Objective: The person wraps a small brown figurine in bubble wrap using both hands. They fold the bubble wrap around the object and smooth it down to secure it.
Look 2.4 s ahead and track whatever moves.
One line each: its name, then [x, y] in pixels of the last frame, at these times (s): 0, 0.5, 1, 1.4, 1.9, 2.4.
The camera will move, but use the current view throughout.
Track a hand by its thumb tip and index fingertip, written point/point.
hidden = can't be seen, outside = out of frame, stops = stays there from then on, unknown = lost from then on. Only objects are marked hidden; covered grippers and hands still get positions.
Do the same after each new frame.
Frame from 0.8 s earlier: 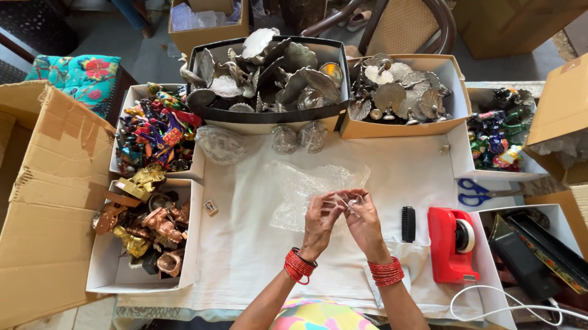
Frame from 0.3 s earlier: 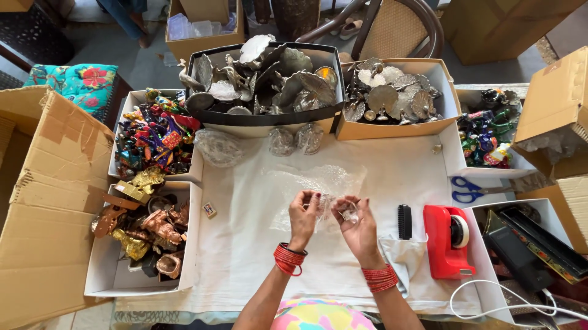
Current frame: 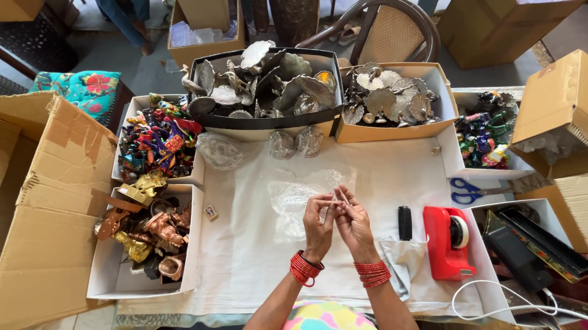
left hand: [335, 204]/[333, 204] [337, 209]/[342, 203] [316, 197]/[317, 192] [298, 188]/[303, 177] [300, 204]/[298, 187] [232, 326]/[233, 324]
right hand: [347, 201]/[343, 186] [346, 203]/[338, 182] [332, 215]/[320, 198] [321, 215]/[315, 196] [307, 209]/[300, 185] [323, 202]/[336, 178]

